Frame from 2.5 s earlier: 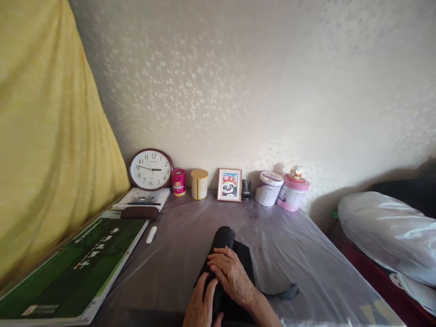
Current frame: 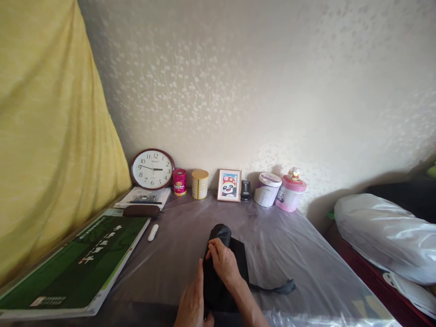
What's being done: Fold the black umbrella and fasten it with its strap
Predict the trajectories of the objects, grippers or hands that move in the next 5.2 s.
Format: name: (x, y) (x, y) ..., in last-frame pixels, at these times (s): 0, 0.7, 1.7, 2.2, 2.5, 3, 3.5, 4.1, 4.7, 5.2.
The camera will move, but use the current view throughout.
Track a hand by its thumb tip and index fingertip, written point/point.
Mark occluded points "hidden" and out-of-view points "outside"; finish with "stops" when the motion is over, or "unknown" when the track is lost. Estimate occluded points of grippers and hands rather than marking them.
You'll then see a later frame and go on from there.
left hand: (200, 315)/(200, 265) (205, 303)/(211, 268) (200, 312)/(207, 267) (199, 307)/(205, 266) (199, 307)/(204, 266) (197, 306)/(201, 269) (201, 302)/(202, 273) (197, 300)/(203, 272) (199, 301)/(203, 266) (202, 297)/(204, 266)
right hand: (212, 244)/(208, 246) (209, 251)/(204, 253) (246, 238)/(243, 236) (240, 256)/(240, 254) (228, 246)/(226, 242) (207, 247)/(206, 242) (204, 253)/(199, 255) (205, 255)/(198, 257) (225, 225)/(222, 223) (240, 246)/(237, 247)

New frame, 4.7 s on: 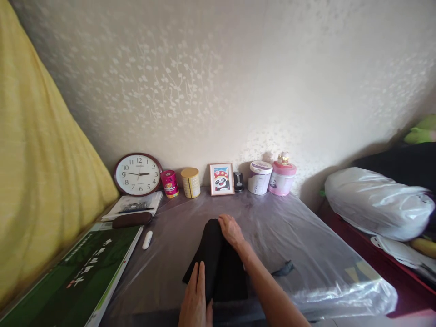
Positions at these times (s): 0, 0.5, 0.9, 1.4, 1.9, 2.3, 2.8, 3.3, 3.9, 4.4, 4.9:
right hand: (221, 220)/(217, 218) (237, 238)/(234, 239) (222, 243)/(222, 238) (206, 245)/(207, 237) (203, 253)/(196, 249) (202, 251)/(196, 248) (207, 223)/(203, 222) (237, 233)/(232, 232) (230, 239)/(224, 246) (225, 246)/(218, 241) (221, 241)/(216, 234)

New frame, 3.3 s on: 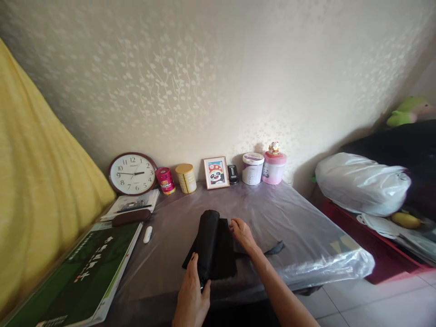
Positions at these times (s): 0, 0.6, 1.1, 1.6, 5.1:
black folding umbrella: (210, 245) (210, 245) (209, 245) (208, 245) (221, 240)
left hand: (203, 276)/(197, 254) (203, 276)/(196, 253) (204, 276)/(195, 254) (203, 276)/(196, 254) (218, 297)/(209, 257)
right hand: (233, 221)/(228, 221) (226, 226)/(221, 232) (222, 233)/(216, 229) (218, 229)/(213, 223) (216, 231)/(222, 222)

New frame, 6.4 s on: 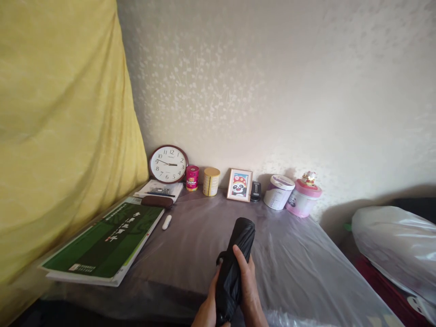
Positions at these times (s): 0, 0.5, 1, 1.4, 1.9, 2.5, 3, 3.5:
black folding umbrella: (234, 264) (230, 265) (224, 258) (226, 258) (226, 259) (222, 265) stops
left hand: (219, 326)/(222, 265) (226, 293)/(223, 269) (208, 291)/(209, 253) (207, 293)/(216, 258) (204, 293)/(220, 263) (199, 312)/(206, 271) (193, 315)/(211, 269) (198, 303)/(204, 267)

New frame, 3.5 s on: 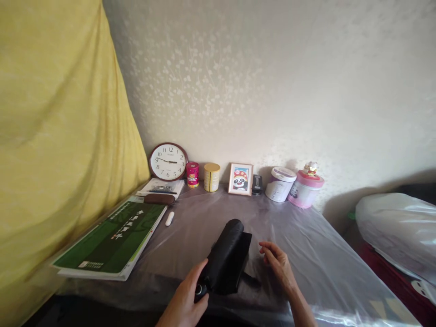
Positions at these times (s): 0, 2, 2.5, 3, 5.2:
black folding umbrella: (225, 257) hidden hidden (240, 247) (252, 253)

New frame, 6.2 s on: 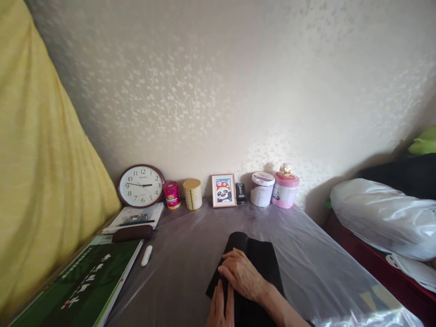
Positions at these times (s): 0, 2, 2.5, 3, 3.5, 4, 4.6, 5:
black folding umbrella: (245, 275) (241, 277) (240, 277) (240, 283) (240, 280) (242, 277) (237, 277) (237, 276)
left hand: (223, 309)/(229, 285) (218, 326)/(221, 291) (215, 319)/(228, 283) outside/(227, 280) outside/(227, 281) outside/(226, 280) outside/(226, 284) (219, 324)/(219, 293)
right hand: (223, 260)/(221, 266) (222, 259)/(217, 260) (220, 271)/(215, 276) (228, 233)/(225, 236) (234, 238)/(231, 235) (268, 262)/(267, 263) (230, 248)/(229, 249) (222, 252)/(222, 249)

